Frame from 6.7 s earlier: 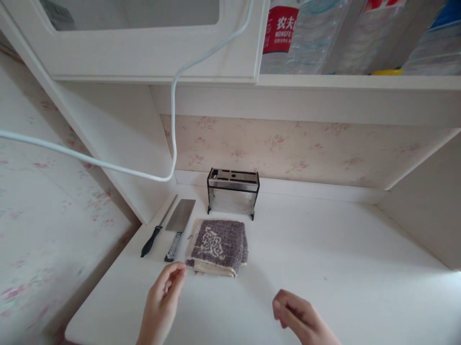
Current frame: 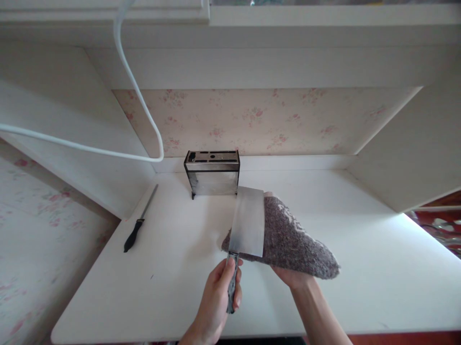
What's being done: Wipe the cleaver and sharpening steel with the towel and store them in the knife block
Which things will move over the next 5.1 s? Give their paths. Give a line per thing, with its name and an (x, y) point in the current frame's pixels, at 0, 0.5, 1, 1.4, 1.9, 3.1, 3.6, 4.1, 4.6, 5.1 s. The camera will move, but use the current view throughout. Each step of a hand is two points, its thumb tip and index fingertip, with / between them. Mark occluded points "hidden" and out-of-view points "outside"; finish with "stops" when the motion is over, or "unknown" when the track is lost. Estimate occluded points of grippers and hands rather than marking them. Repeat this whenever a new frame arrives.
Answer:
purple-grey patterned towel: hidden (255, 244) (254, 241) (263, 228) (263, 232) (261, 220) (275, 217) (266, 227) (256, 231) (264, 231)
steel cleaver with grey handle: (245, 235) (248, 209) (233, 294) (248, 264) (252, 272) (246, 267) (235, 248) (234, 245) (232, 243) (240, 245)
left hand: (233, 258)/(241, 267) (241, 264)/(242, 278) (241, 266)/(241, 281) (239, 275)/(238, 296) (240, 279)/(242, 298) (231, 280)/(232, 304) (218, 268)/(226, 280) (223, 262)/(230, 272) (224, 262)/(229, 274) (230, 264)/(234, 277)

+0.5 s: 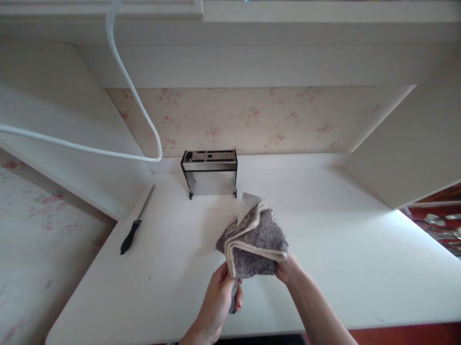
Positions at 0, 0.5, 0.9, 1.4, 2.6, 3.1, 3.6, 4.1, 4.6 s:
purple-grey patterned towel: (254, 243) (252, 241) (261, 227) (261, 231) (259, 219) (273, 216) (264, 226) (254, 230) (262, 230)
steel cleaver with grey handle: (246, 209) (232, 294) (246, 263) (250, 272) (245, 267) (233, 248) (232, 245) (230, 243) (239, 245)
left hand: (239, 264)/(241, 278) (239, 266)/(240, 281) (237, 275)/(237, 296) (239, 279)/(241, 298) (230, 281)/(230, 304) (216, 269)/(224, 280) (221, 262)/(228, 272) (223, 263)/(228, 274) (228, 264)/(233, 277)
right hand: (260, 236)/(256, 231) (262, 236)/(254, 231) (264, 216)/(262, 214) (269, 211)/(267, 220) (272, 215)/(267, 212) (285, 215)/(275, 211) (280, 227)/(270, 221) (261, 229)/(268, 223) (265, 236)/(265, 227)

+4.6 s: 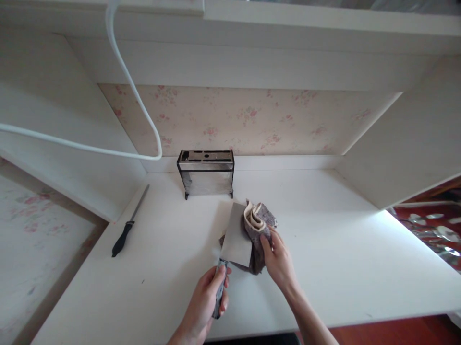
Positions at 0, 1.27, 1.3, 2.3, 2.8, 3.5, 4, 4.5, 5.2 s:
purple-grey patterned towel: (258, 230) (264, 231) (264, 230) (330, 203) (245, 238) (295, 213) (233, 255) (296, 215) (330, 222)
steel cleaver with grey handle: (235, 245) (248, 257) (248, 256) (241, 250) (216, 299) (237, 244) (251, 246) (250, 251) (241, 238)
left hand: (224, 265)/(229, 277) (244, 265)/(242, 278) (244, 266)/(242, 279) (226, 270)/(228, 281) (232, 275)/(227, 287) (220, 269)/(224, 276) (230, 265)/(236, 279) (223, 276)/(224, 288) (225, 278)/(225, 262)
right hand: (261, 236)/(261, 227) (262, 231)/(257, 227) (263, 230)/(258, 227) (314, 205)/(320, 203) (266, 278)/(243, 246) (296, 214)/(291, 208) (264, 240)/(253, 240) (306, 217)/(296, 209) (323, 229)/(328, 227)

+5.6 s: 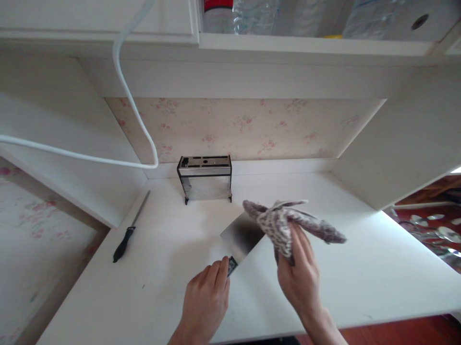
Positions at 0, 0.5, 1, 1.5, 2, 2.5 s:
purple-grey patterned towel: (288, 224) (268, 218) (285, 216) (243, 223) (249, 204) (279, 219)
steel cleaver with grey handle: (239, 243) (236, 248) (227, 233) (223, 260) (227, 236) (215, 226)
left hand: (221, 276)/(229, 260) (220, 277)/(229, 261) (209, 274)/(215, 257) (216, 269)/(221, 255) (211, 270)/(215, 256) (214, 253)/(213, 256)
right hand: (283, 252)/(288, 225) (275, 246)/(256, 225) (291, 223)/(293, 206) (244, 262)/(225, 236) (270, 220)/(254, 200) (283, 226)/(289, 210)

